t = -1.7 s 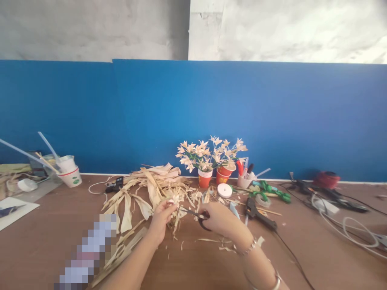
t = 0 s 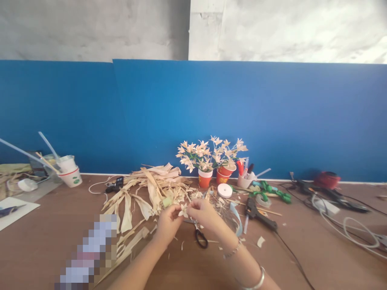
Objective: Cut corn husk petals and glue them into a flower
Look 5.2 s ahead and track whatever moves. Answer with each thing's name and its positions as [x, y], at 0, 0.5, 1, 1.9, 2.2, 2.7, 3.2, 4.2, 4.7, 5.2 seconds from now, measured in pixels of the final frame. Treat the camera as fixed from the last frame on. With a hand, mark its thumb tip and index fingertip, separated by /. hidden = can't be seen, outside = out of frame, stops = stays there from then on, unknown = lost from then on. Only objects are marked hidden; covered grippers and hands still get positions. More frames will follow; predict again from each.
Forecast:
small corn husk flower: [183, 211] [184, 212] [184, 213] [185, 214] [189, 212] [206, 200] hidden hidden hidden hidden
left hand: [186, 216]/[185, 211] [187, 217]/[184, 214] [187, 216]/[183, 217] [188, 216]/[184, 215] [187, 215]/[186, 207] [184, 212]/[183, 211] [183, 214]/[186, 217] [184, 210]/[182, 215] [180, 208]/[178, 212] [172, 203]/[175, 203]
right hand: [190, 213]/[190, 214] [191, 213]/[190, 215] [191, 213]/[191, 215] [192, 214]/[191, 216] [197, 211]/[197, 213] [211, 199]/[209, 202] [206, 198]/[197, 194] [204, 203]/[202, 205] [207, 198]/[203, 199] [227, 195]/[224, 200]

